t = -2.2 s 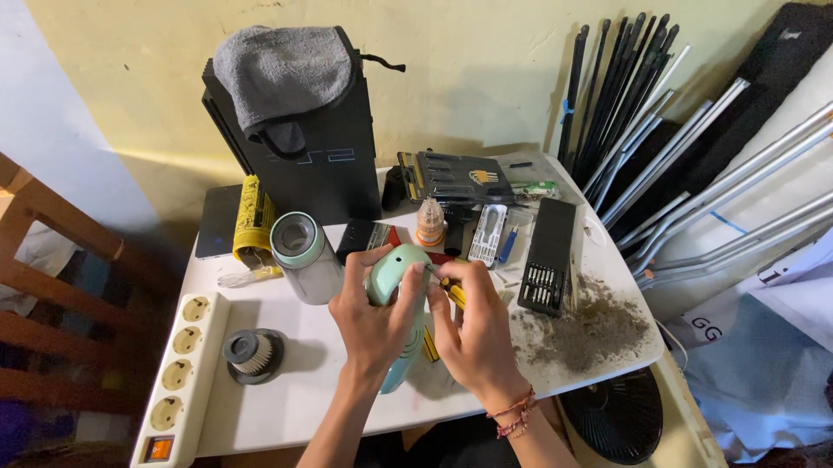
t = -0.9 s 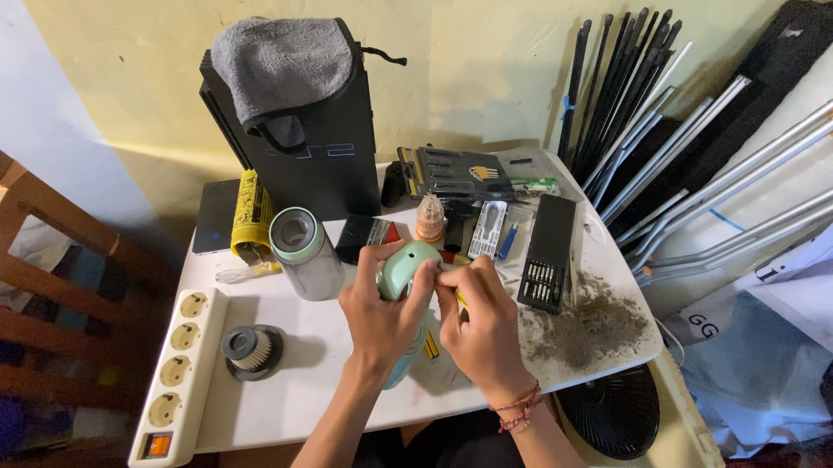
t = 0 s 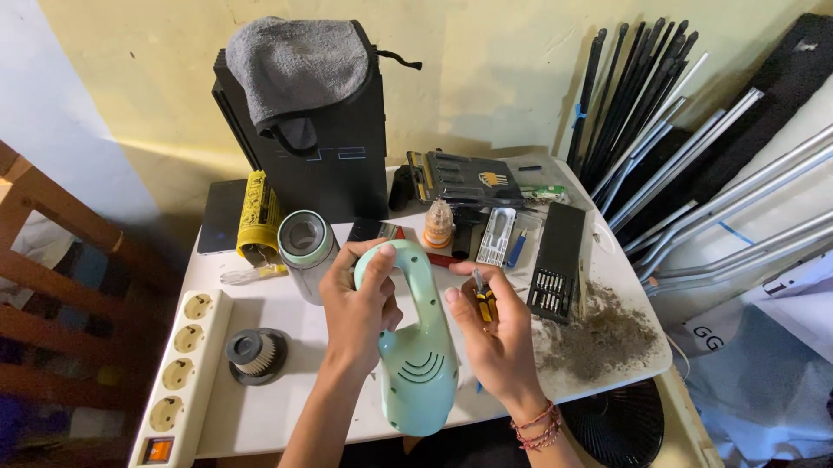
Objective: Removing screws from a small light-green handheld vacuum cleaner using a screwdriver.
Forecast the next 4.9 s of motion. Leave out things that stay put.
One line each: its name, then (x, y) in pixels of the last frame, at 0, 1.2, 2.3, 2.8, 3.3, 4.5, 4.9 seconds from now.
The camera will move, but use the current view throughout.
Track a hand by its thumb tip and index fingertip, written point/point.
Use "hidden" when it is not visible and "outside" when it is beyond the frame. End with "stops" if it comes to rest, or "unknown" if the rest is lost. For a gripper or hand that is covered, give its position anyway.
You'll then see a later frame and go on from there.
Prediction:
light-green handheld vacuum cleaner body: (413, 341) (404, 282) (428, 316) (436, 311) (444, 314) (426, 283) (409, 302)
yellow and black screwdriver: (484, 300) hidden (475, 306) hidden hidden (469, 292) (479, 314)
left hand: (387, 247)/(392, 253) (518, 310)/(500, 288) (380, 206)/(379, 237) (387, 219)/(400, 240) (377, 239)/(452, 230) (482, 267)/(442, 200) (356, 233)/(419, 212)
right hand: (453, 292)/(451, 276) (545, 223)/(552, 268) (475, 320)/(455, 302) (464, 346)/(446, 293) (480, 343)/(448, 282) (492, 274)/(479, 279) (456, 308)/(466, 294)

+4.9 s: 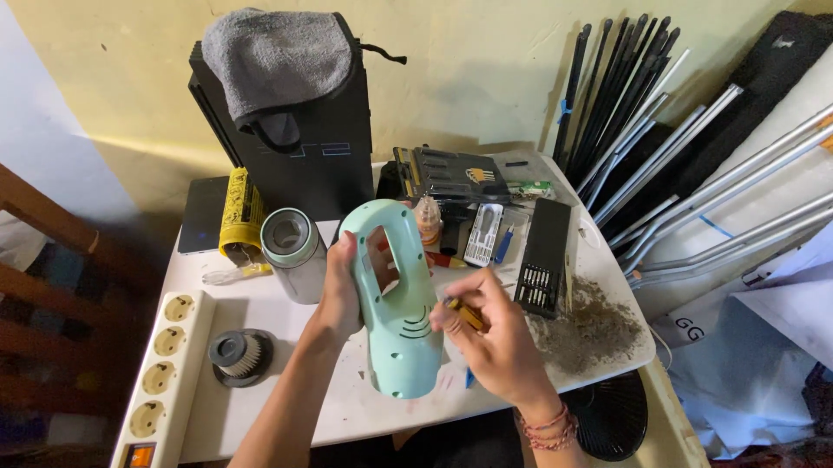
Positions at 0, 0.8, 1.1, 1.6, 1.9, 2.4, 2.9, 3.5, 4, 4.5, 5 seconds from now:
light-green handheld vacuum cleaner body: (396, 303) (408, 308) (403, 304) (404, 311) (412, 314) (417, 326) (415, 326) (407, 321) stops
yellow and black screwdriver: (467, 313) (437, 330) (450, 329) (460, 327) (464, 328) (449, 338) (444, 346) (445, 336) (456, 338) (431, 331) (455, 335)
left hand: (340, 233)/(405, 211) (377, 247)/(421, 232) (402, 244)/(419, 222) (423, 242)/(429, 222) (399, 238)/(431, 241) (368, 238)/(441, 231) (376, 242)/(440, 238) (389, 238)/(427, 255) (411, 246)/(427, 244) (401, 251)/(420, 258) (402, 250)/(419, 244)
right hand: (444, 308)/(454, 294) (407, 332)/(416, 309) (419, 325)/(430, 317) (435, 319)/(441, 314) (439, 316)/(434, 325) (438, 345)/(442, 325) (425, 352)/(439, 328) (429, 340)/(433, 316) (430, 332)/(440, 346) (421, 340)/(439, 333) (427, 329)/(439, 333)

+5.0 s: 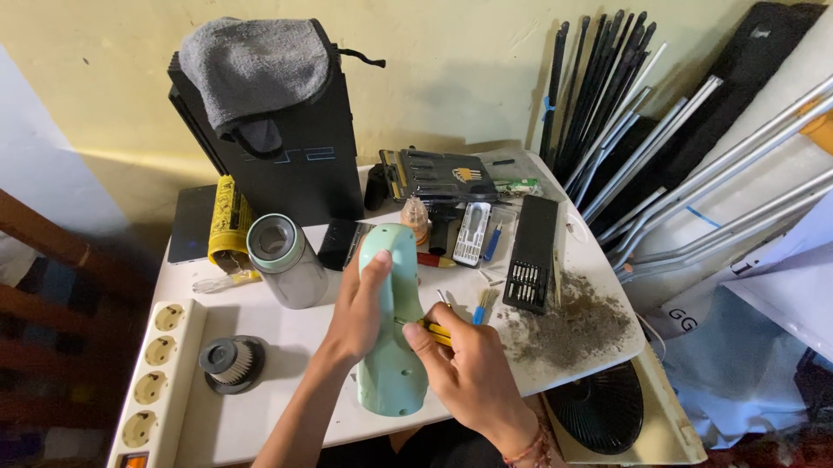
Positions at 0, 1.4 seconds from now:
yellow and black screwdriver: (435, 333) (453, 318)
left hand: (381, 251)/(400, 245) (332, 245)/(409, 243)
right hand: (406, 328)/(419, 332) (426, 314)/(432, 310)

